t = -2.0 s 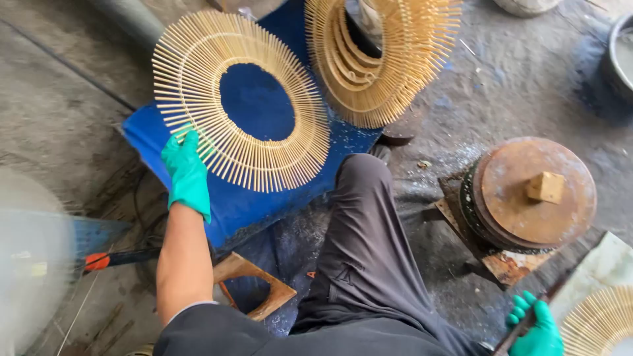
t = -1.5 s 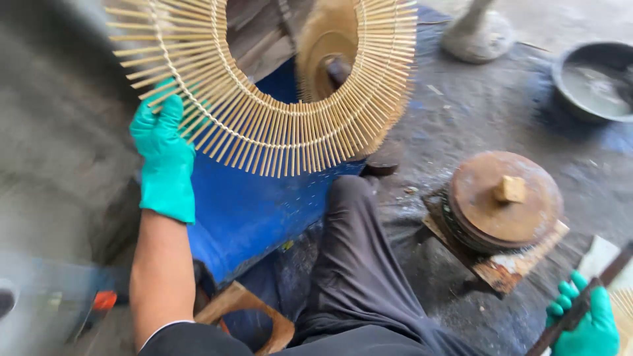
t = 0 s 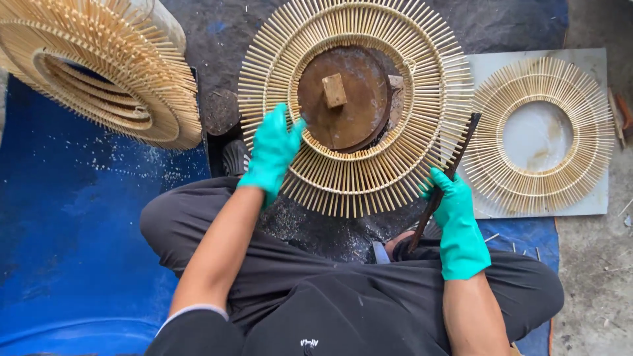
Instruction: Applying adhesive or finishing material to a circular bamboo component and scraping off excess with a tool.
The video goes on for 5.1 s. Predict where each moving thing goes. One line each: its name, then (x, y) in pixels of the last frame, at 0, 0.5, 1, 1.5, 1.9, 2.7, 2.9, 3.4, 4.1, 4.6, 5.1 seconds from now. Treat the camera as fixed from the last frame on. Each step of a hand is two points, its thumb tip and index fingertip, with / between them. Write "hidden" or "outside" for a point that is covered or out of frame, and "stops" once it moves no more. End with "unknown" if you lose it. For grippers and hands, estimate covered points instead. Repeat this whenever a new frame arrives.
round bamboo spoke ring: (354, 97) (386, 111) (412, 52) (484, 87) (456, 82) (517, 139) (477, 114) (435, 76) (449, 95) (433, 80) (429, 97)
long dark metal blade tool: (445, 182) (464, 199) (458, 228) (519, 263) (510, 266) (488, 277) (502, 290) (480, 279) (474, 266) (525, 284) (468, 282)
left hand: (307, 130)/(289, 109) (319, 175)/(340, 159) (281, 126)/(266, 103) (336, 167)/(323, 134) (317, 147)/(304, 122) (344, 189)/(332, 146) (319, 168)/(309, 143) (291, 153)/(279, 128) (287, 161)/(278, 129) (293, 156)/(277, 129) (282, 165)/(268, 137)
right hand: (435, 172)/(434, 171) (483, 171)/(468, 169) (459, 226)/(457, 181) (532, 249)/(514, 192) (515, 263)/(500, 209) (489, 260)/(475, 212) (512, 269)/(499, 215) (477, 270)/(468, 220) (468, 263)/(455, 219) (534, 273)/(520, 217) (468, 273)/(450, 226)

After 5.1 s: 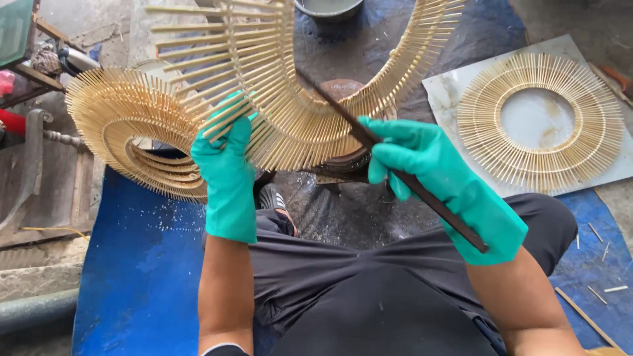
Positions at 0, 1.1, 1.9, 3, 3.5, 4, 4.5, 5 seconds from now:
round bamboo spoke ring: (321, 49) (331, 51) (331, 46) (315, 51) (319, 48) (321, 54) (313, 54) (334, 58)
long dark metal blade tool: (391, 158) (395, 146) (419, 124) (416, 124) (385, 153) (415, 122) (395, 166) (394, 138)
left hand: (245, 118)/(233, 101) (249, 120)/(237, 107) (261, 132)/(244, 116) (257, 131)/(245, 120) (250, 133)/(236, 118) (256, 138)/(240, 124) (243, 135)/(229, 122) (262, 136)/(249, 120)
right hand: (379, 143)/(363, 122) (384, 149)/(370, 129) (405, 104)/(393, 76) (397, 111)/(386, 82) (374, 148)/(357, 124) (406, 99)/(390, 68) (381, 152)/(363, 128) (384, 121)/(367, 96)

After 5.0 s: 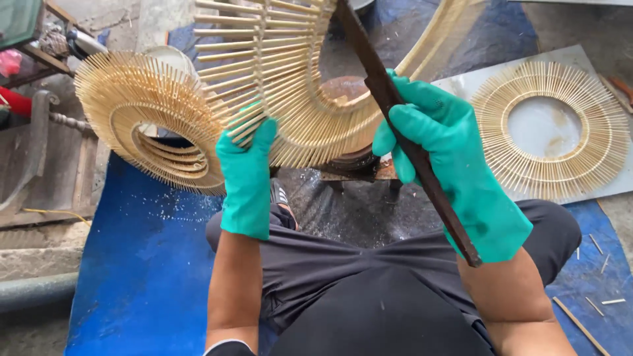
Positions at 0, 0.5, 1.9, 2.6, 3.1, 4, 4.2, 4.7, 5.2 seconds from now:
round bamboo spoke ring: (346, 49) (334, 47) (346, 44) (337, 51) (331, 51) (338, 122) (336, 123) (335, 128) (332, 130)
long dark metal blade tool: (405, 132) (389, 161) (398, 147) (405, 159) (413, 170) (440, 158) (434, 162) (437, 147) (435, 147)
left hand: (270, 125)/(257, 108) (251, 124)/(242, 113) (260, 121)/(245, 103) (256, 131)/(244, 118) (247, 126)/(234, 113) (322, 207)/(332, 184) (302, 185)/(284, 162) (277, 174)/(263, 171) (324, 128)/(311, 107)
right hand: (396, 113)/(379, 88) (378, 141)/(364, 120) (387, 132)/(370, 109) (389, 147)/(373, 122) (391, 155)/(375, 129) (426, 152)/(429, 154) (419, 156)/(423, 159) (419, 149)/(425, 153) (418, 149)/(423, 152)

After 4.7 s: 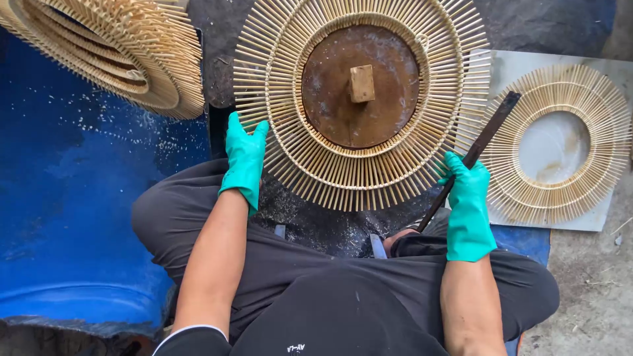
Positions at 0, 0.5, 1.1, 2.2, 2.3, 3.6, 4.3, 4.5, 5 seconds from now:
long dark metal blade tool: (470, 161) (468, 161) (450, 174) (452, 169) (450, 170) hidden hidden hidden hidden
left hand: (265, 123)/(245, 110) (354, 95)/(348, 55) (391, 60)/(375, 17) (383, 51)/(365, 48) (381, 51)/(363, 56) (268, 105)/(230, 98) (236, 108)/(239, 117) (236, 107)/(238, 119) (273, 93)/(253, 83)
right hand: (449, 154)/(451, 160) (448, 156)/(450, 159) (438, 158)/(436, 163) (439, 154)/(437, 158) (437, 154)/(436, 158) (424, 187)/(419, 190) (463, 117)/(459, 122) (467, 112)/(463, 119) (466, 143)/(461, 150)

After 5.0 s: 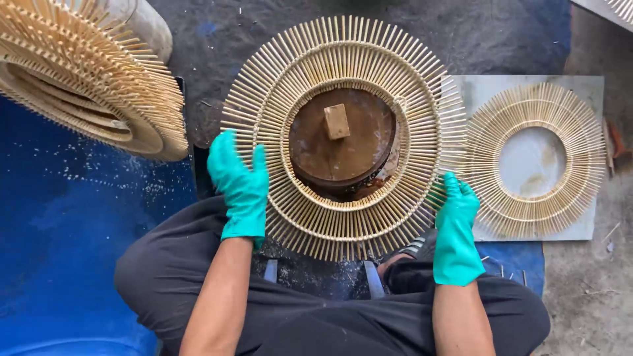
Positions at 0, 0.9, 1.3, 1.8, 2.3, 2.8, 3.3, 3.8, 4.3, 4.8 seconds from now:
round bamboo spoke ring: (344, 138) (339, 141) (338, 144) (349, 138) (349, 138) (342, 123) (340, 126) (335, 123) (345, 119) (348, 121)
round brown disc mold with square peg: (340, 131) (340, 131) (340, 131) (340, 131) (340, 131) (340, 131) (340, 131) (340, 131) (338, 117) (336, 116)
left hand: (261, 145)/(241, 135) (331, 81)/(319, 79) (335, 81)/(318, 81) (305, 82)/(301, 74) (313, 88)/(307, 88) (238, 77)/(228, 68) (220, 124)/(224, 130) (218, 134)/(221, 137) (355, 170)/(385, 129) (360, 167)/(398, 135)
right hand: (452, 176)/(448, 180) (342, 85)/(361, 85) (344, 87)/(362, 87) (374, 80)/(398, 86) (363, 82)/(389, 87) (450, 163)/(445, 168) (437, 138)/(441, 136) (424, 133)/(440, 124) (419, 147)/(463, 123) (411, 143)/(463, 124)

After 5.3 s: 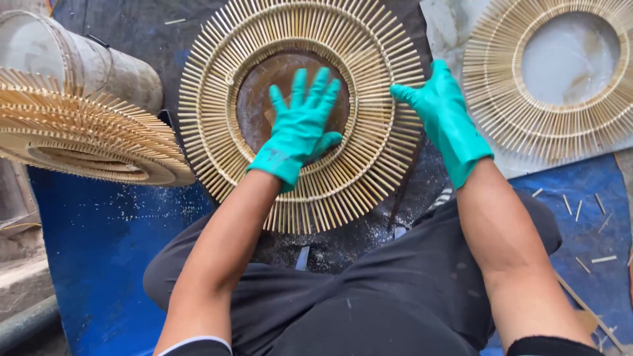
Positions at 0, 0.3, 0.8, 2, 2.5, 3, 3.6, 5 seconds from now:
round bamboo spoke ring: (297, 109) (297, 116) (294, 113) (295, 115) (289, 108) (274, 93) (282, 91) (281, 98)
long dark metal blade tool: (401, 196) (401, 196) (401, 196) (401, 196) (401, 196) (401, 196) hidden (384, 173)
round brown disc mold with square peg: (292, 109) (292, 116) (289, 114) (290, 115) (284, 107) (270, 90) (279, 94) (279, 94)
left hand: (334, 138)/(331, 82) (289, 164)/(246, 121) (301, 171)/(252, 126) (270, 112)/(239, 77) (297, 152)/(253, 95) (300, 149)/(249, 100) (300, 153)/(255, 100) (302, 148)/(255, 93)
right hand: (391, 90)/(424, 67) (387, 97)/(414, 79) (376, 95)/(401, 77) (427, 69)/(459, 49) (432, 66)/(462, 48) (405, 134)/(415, 144) (389, 170)/(386, 165) (378, 157)/(378, 135)

